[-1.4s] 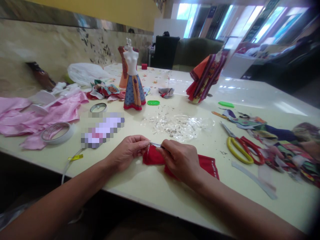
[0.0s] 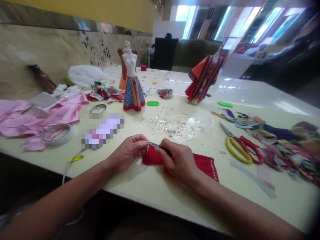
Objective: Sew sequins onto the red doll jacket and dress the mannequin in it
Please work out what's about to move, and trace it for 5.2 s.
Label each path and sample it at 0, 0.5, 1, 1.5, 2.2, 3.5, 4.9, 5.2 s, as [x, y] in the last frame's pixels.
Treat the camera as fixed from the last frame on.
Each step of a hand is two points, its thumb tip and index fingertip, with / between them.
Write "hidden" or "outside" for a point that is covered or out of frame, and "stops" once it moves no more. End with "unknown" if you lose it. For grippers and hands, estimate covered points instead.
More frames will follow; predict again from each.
left hand: [149, 144]/[146, 147] [148, 142]/[146, 143] [148, 144]/[146, 145] [147, 140]/[147, 141] [150, 144]/[146, 139] [150, 143]/[146, 138] [141, 140]/[141, 138] [140, 140]/[141, 139]

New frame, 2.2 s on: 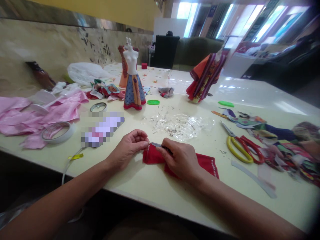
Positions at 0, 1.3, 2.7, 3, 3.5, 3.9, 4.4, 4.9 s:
metal tweezers: [159, 145] [159, 145] [158, 149] [156, 150] [155, 150] [155, 151] [157, 151] [160, 151]
left hand: [150, 143]/[147, 138] [151, 142]/[147, 137] [141, 138]/[142, 137] [141, 139]/[142, 138] [140, 143]/[146, 144] [146, 151]/[152, 152] stops
right hand: [159, 148]/[166, 154] [157, 147]/[168, 155] [158, 150]/[164, 155] [156, 150]/[161, 155] [155, 151]/[160, 155] [157, 152]/[159, 154] [158, 153]/[161, 155] [161, 152]/[167, 156]

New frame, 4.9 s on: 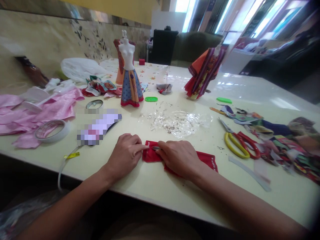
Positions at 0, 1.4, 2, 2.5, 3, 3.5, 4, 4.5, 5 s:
red doll jacket: [167, 165] [164, 158] [171, 155] stops
metal tweezers: [158, 149] [163, 146] [175, 135] [186, 123] [182, 127] [173, 132] [173, 133] [169, 134] [169, 134]
left hand: [141, 148]/[150, 149] [136, 138]/[140, 135] [142, 145]/[149, 146] [156, 141]/[154, 135] [163, 129]/[165, 122] [161, 128]/[160, 122] [159, 127]/[159, 122] [162, 131]/[162, 124] [162, 130]/[162, 125]
right hand: [159, 149]/[165, 154] [163, 147]/[168, 150] [172, 136]/[179, 140] [182, 125]/[189, 130] [179, 130]/[186, 135] [173, 137]/[179, 140] [173, 137]/[178, 142] stops

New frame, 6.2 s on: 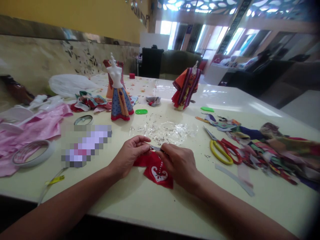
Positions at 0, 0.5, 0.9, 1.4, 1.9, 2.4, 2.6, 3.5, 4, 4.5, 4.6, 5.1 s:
left hand: [151, 145]/[150, 141] [152, 146]/[151, 139] [151, 148]/[147, 139] [150, 148]/[146, 140] [149, 149]/[143, 140] [148, 147]/[143, 141] [147, 142]/[149, 140] [152, 145]/[149, 148] [150, 147]/[145, 151] stops

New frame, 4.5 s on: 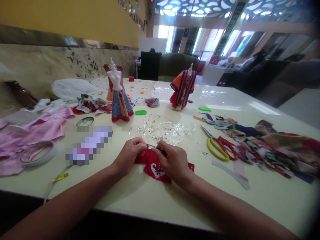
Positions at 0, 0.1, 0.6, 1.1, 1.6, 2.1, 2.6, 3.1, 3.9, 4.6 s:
metal tweezers: [156, 147] [156, 147] [156, 147] [161, 138] [149, 150] [140, 151] [139, 152] [139, 152] [148, 150] [148, 151]
left hand: [148, 146]/[143, 150] [149, 146]/[144, 149] [148, 146]/[144, 150] [147, 143]/[144, 147] [124, 144]/[125, 146] [122, 154]/[124, 156] [124, 157]/[125, 158] [127, 159]/[128, 162] [130, 163]/[131, 165] [127, 160]/[131, 160]
right hand: [154, 148]/[161, 155] [154, 149]/[161, 155] [154, 149]/[160, 156] [161, 139]/[165, 146] [151, 151]/[156, 156] [140, 153]/[146, 156] [139, 153]/[145, 155] [140, 153]/[145, 156] [146, 152]/[152, 153] [148, 152]/[153, 155]

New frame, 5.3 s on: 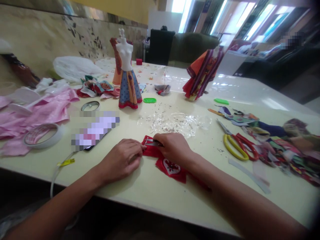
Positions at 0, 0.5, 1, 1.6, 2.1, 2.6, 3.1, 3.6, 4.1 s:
metal tweezers: [154, 142] [148, 141] [148, 141] [149, 141] [150, 142] [152, 135] [159, 131] [158, 140] [153, 138]
left hand: [138, 158]/[142, 159] [138, 156]/[141, 158] [137, 151]/[139, 153] [138, 155]/[142, 156] [140, 155]/[142, 157] [139, 156]/[143, 157] [136, 153]/[140, 154] [136, 145]/[136, 147] [138, 149]/[140, 151]
right hand: [160, 145]/[159, 146] [153, 144]/[152, 146] [154, 145]/[152, 145] [154, 145]/[152, 146] [154, 146]/[153, 146] [157, 143]/[156, 144] [163, 139]/[161, 141] [162, 144]/[159, 144] [157, 143]/[155, 142]

